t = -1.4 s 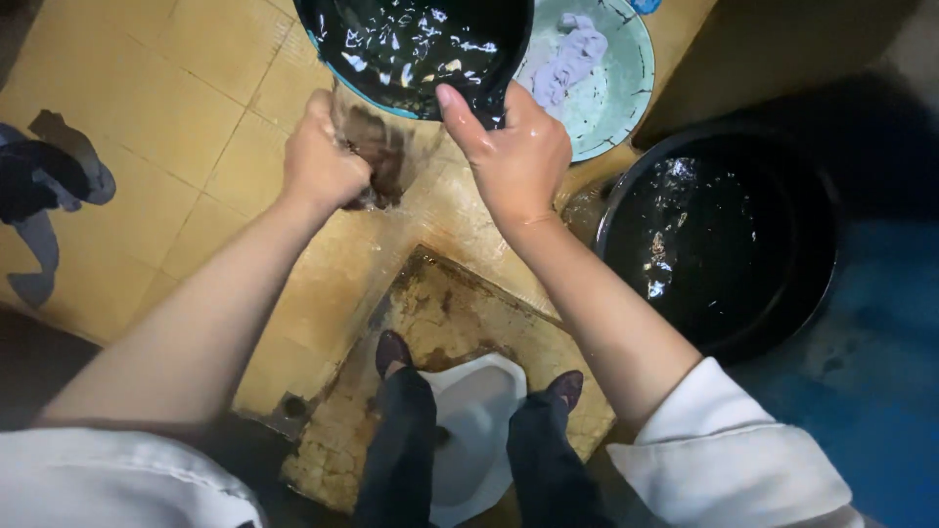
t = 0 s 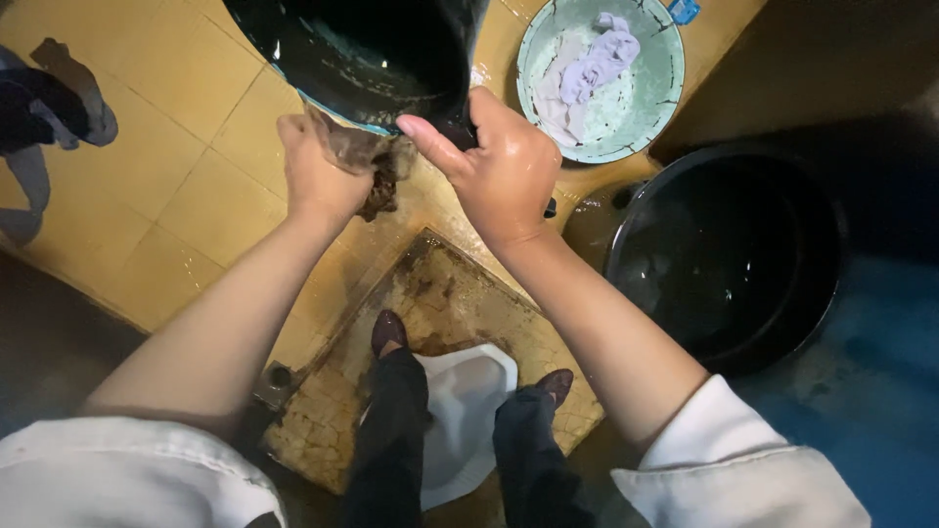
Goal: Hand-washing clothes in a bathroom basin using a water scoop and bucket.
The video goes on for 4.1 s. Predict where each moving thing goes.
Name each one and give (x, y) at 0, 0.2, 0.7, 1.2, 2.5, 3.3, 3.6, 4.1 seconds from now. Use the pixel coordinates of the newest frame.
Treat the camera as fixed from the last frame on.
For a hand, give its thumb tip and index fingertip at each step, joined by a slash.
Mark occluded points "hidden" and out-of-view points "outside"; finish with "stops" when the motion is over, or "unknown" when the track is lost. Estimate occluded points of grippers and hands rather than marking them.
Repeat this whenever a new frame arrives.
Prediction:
black water scoop: (359, 51) (353, 55) (341, 85) (631, 128) (645, 257) (626, 86) (557, 2) outside
wet brown cloth: (367, 164) (361, 159) (371, 179) (452, 185) (517, 212) (516, 186) (472, 173) (429, 139)
left hand: (366, 148)/(340, 114) (365, 148)/(330, 112) (374, 152)/(354, 126) (436, 180)/(436, 147) (503, 215)/(503, 183) (525, 166)/(505, 134) (486, 140)/(443, 123) (422, 123)/(407, 67)
right hand: (402, 120)/(474, 140) (389, 135)/(456, 139) (438, 178)/(460, 144) (599, 222)/(624, 201) (650, 294)/(641, 302) (616, 151)/(625, 163) (576, 83)/(594, 98) (537, 33)/(577, 50)

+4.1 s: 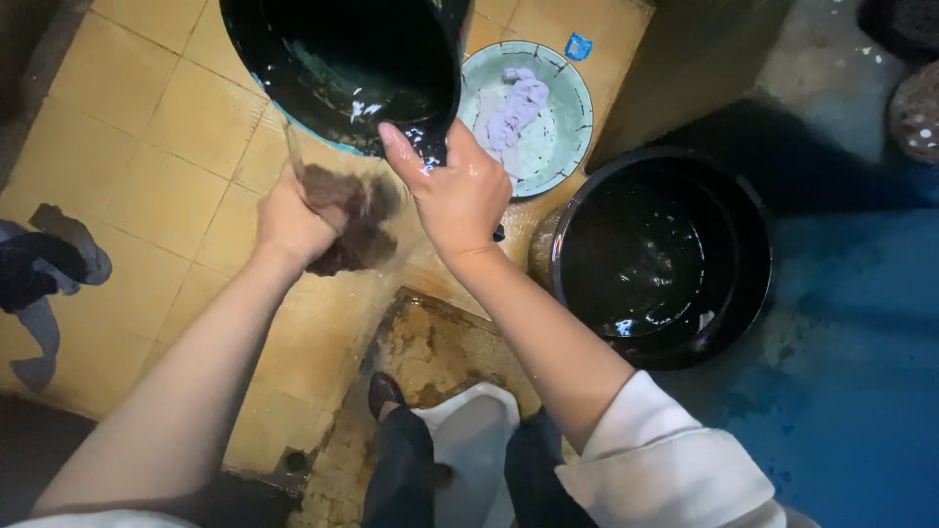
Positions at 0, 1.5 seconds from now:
wet brown cloth: (352, 220) (403, 232)
left hand: (341, 209)/(320, 169) (390, 237)/(363, 200)
right hand: (384, 133)/(428, 133) (625, 254)/(648, 261)

